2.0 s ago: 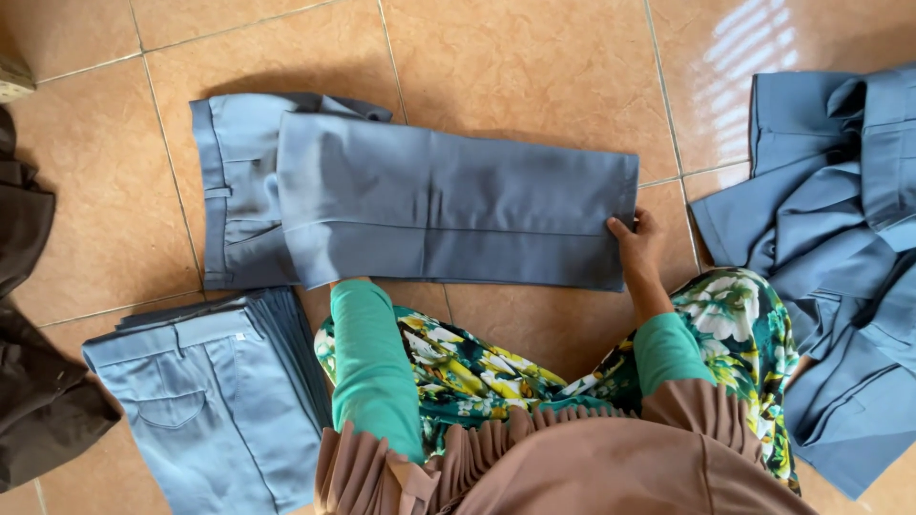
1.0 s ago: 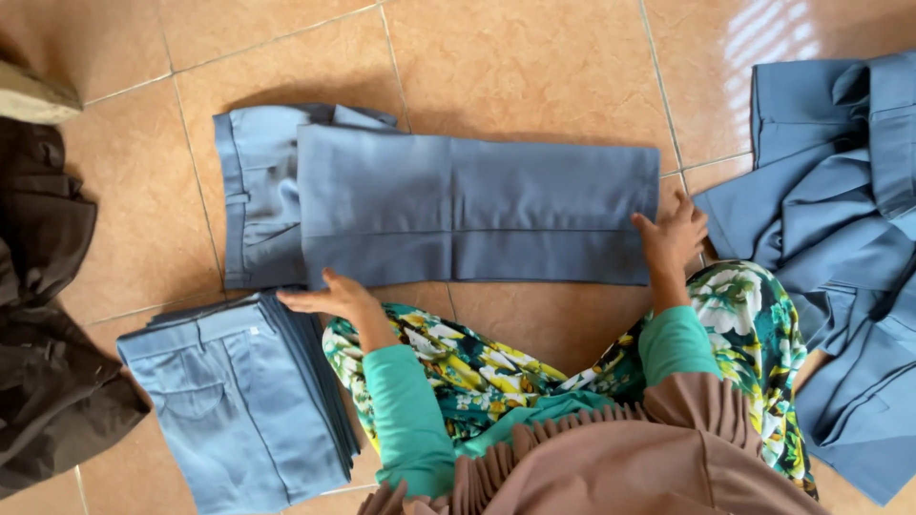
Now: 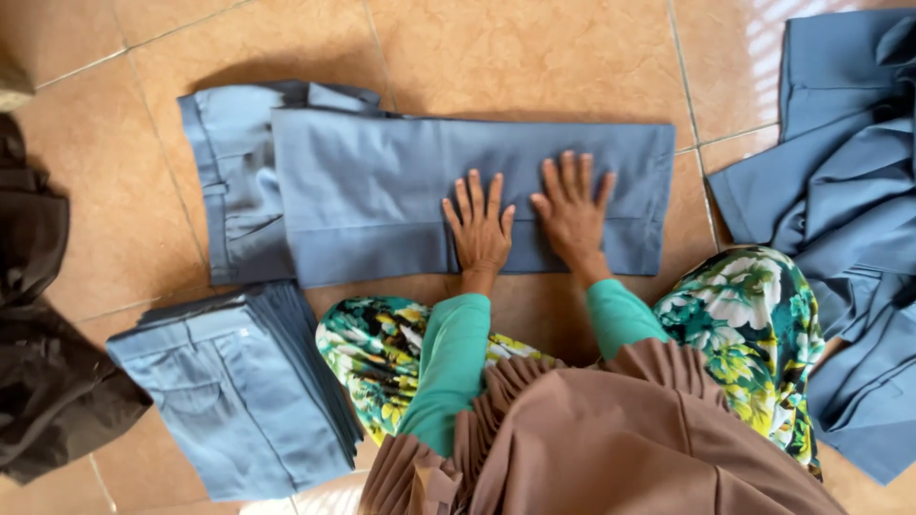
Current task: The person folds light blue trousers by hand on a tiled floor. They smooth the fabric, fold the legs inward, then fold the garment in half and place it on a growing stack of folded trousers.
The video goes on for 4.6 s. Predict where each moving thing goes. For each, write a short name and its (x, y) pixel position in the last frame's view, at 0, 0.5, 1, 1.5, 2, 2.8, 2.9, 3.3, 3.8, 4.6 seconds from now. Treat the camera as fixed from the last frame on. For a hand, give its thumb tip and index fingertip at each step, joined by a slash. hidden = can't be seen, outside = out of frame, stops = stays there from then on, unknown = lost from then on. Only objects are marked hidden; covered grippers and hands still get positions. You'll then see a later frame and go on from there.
light blue trousers: (422, 193) (430, 186) (525, 193) (535, 186) (445, 178) (452, 176) (448, 179) (446, 177) (451, 175) (503, 158)
left hand: (513, 207)/(498, 175) (465, 215)/(454, 196) (551, 195)/(542, 178) (667, 188)/(663, 175) (486, 198)/(465, 186) (479, 167)/(471, 137) (485, 171)/(461, 143) (496, 224)/(479, 196) (528, 275)/(480, 220) (593, 286)/(593, 260)
right hand: (533, 196)/(546, 161) (619, 204)/(672, 184) (786, 195)/(810, 147) (749, 168)/(783, 132) (569, 179)/(581, 151) (652, 141)/(680, 107) (644, 147)/(679, 114) (632, 190)/(655, 160) (683, 189)/(711, 169) (532, 235)/(552, 190)

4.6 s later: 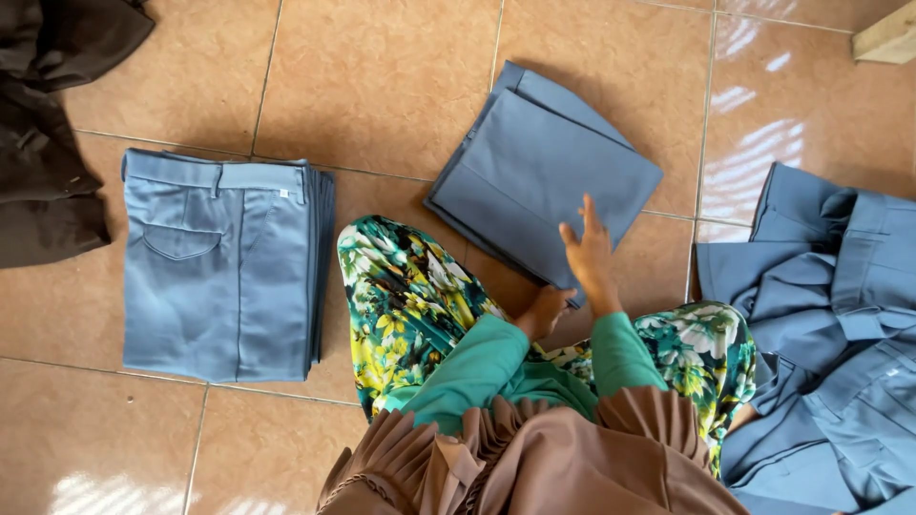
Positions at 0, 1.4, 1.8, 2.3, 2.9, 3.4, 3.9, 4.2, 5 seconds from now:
light blue trousers: (544, 175) (552, 199) (473, 169) (553, 160) (557, 163) (559, 161) (551, 183) (547, 197) (211, 272)
left hand: (574, 311)/(582, 288) (486, 216)/(469, 217) (515, 152)/(450, 135) (463, 179)/(451, 159) (443, 204)/(439, 202) (531, 247)/(526, 267) (533, 250)/(515, 251) (508, 245)/(509, 249) (211, 366)/(199, 364)
right hand: (562, 226)/(591, 197) (541, 299)/(565, 240) (541, 258)/(535, 270) (593, 247)/(620, 228) (606, 270)/(610, 275) (606, 269)/(611, 276) (619, 230)/(614, 229) (624, 217)/(633, 191) (279, 213)/(303, 170)

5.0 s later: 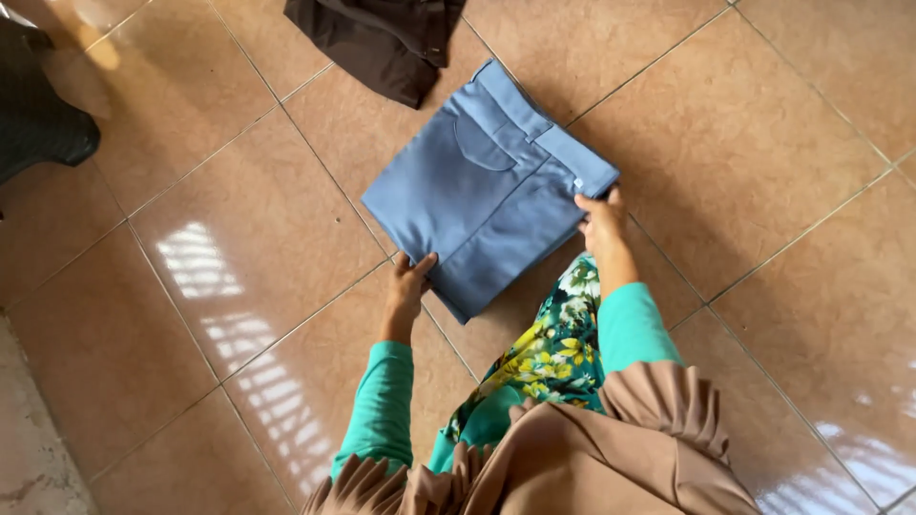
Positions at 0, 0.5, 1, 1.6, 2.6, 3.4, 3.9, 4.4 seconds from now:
left hand: (435, 253)/(422, 241) (432, 262)/(407, 243) (450, 245)/(417, 221) (554, 189)/(540, 162) (654, 216)/(651, 183) (845, 452)/(871, 426) outside (800, 439)/(813, 391)
right hand: (571, 192)/(611, 175) (579, 216)/(613, 198) (614, 203)/(649, 171) (561, 187)/(570, 156) (662, 215)/(685, 189) (858, 462)/(896, 466) outside (842, 486)/outside

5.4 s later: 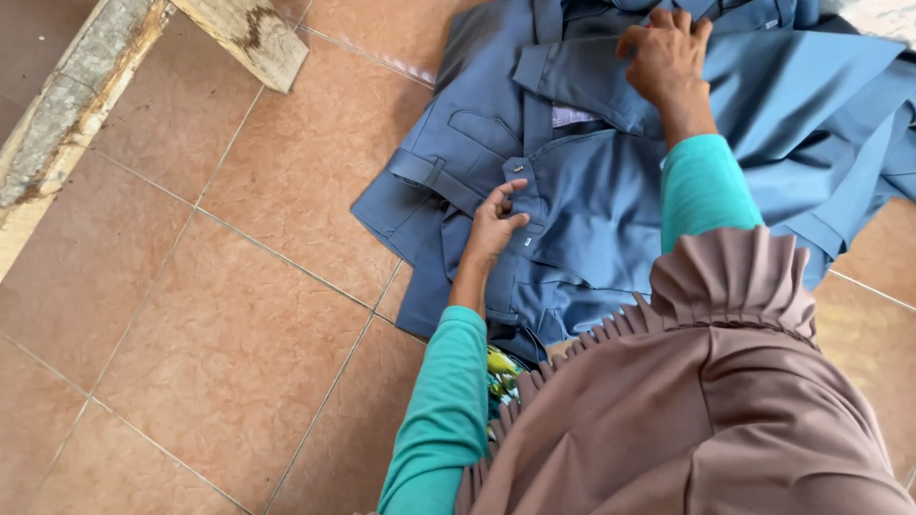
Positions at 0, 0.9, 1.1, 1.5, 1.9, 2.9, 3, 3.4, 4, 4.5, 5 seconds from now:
light blue trousers: (651, 150) (657, 188) (649, 191) (613, 184) (512, 173) (336, 325) (320, 354) (311, 385) (304, 405) (298, 408) (235, 434)
left hand: (527, 218)/(525, 183) (494, 211)/(491, 189) (468, 217)/(464, 199) (387, 207)/(383, 191) (281, 214)/(280, 223) outside outside outside/(267, 496) outside (250, 507)/(293, 480) outside
right hand: (635, 58)/(617, 53) (537, 221)/(546, 208) (582, 222)/(578, 204) (594, 191)/(596, 186) (528, 185)/(538, 195) (297, 402)/(290, 404) (276, 435)/(273, 438) outside (357, 449)/(361, 448) (339, 459)/(350, 458) (339, 413)/(344, 421)

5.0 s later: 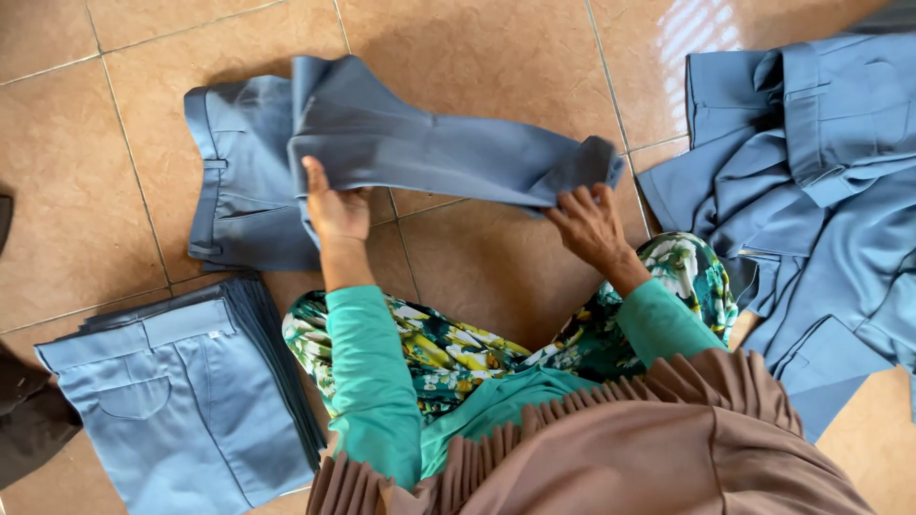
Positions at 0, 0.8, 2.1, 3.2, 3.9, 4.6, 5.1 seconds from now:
light blue trousers: (386, 150) (396, 177) (392, 172) (393, 175) (409, 167) stops
left hand: (304, 155)/(334, 150) (290, 227)/(310, 236) (395, 109)/(390, 106) (406, 140)/(402, 122) (427, 176)/(406, 151) (481, 162)/(463, 133) (416, 139)/(399, 114)
right hand: (557, 210)/(556, 218) (577, 168)/(596, 155) (568, 190)/(597, 155) (597, 214)/(603, 205) (607, 186)/(636, 173) (601, 134)/(623, 108) (545, 113)/(559, 84)

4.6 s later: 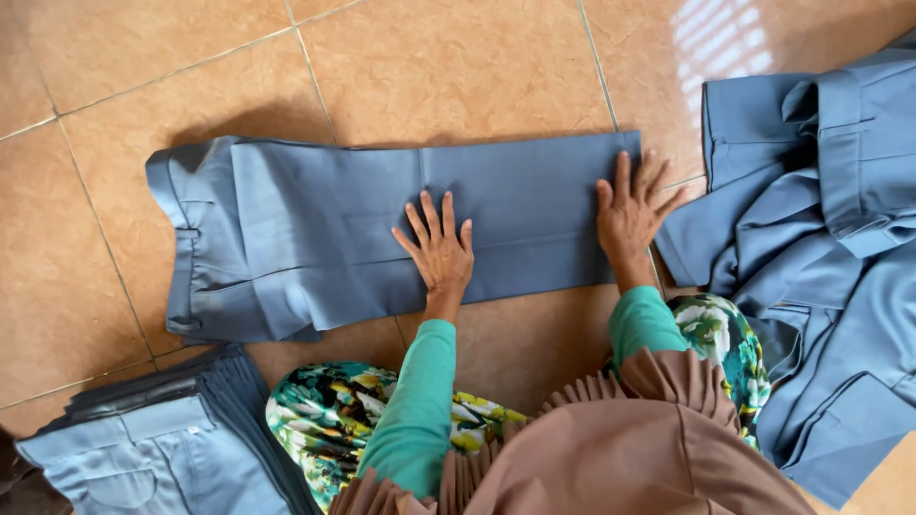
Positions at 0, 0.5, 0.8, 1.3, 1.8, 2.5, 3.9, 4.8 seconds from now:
light blue trousers: (386, 229) (388, 232) (385, 237) (370, 237) (377, 236) (420, 234) (394, 228) (391, 229)
left hand: (468, 220)/(447, 192) (397, 196)/(377, 171) (426, 196)/(403, 167) (435, 209)/(409, 183) (423, 247)/(400, 226) (472, 240)/(453, 224) (416, 234)/(393, 206) (497, 203)/(487, 171)
right hand: (600, 183)/(624, 153) (536, 163)/(551, 128) (494, 174)/(503, 140) (574, 189)/(596, 156) (569, 203)/(572, 178) (641, 185)/(650, 165) (555, 221)/(553, 205) (500, 201)/(508, 167)

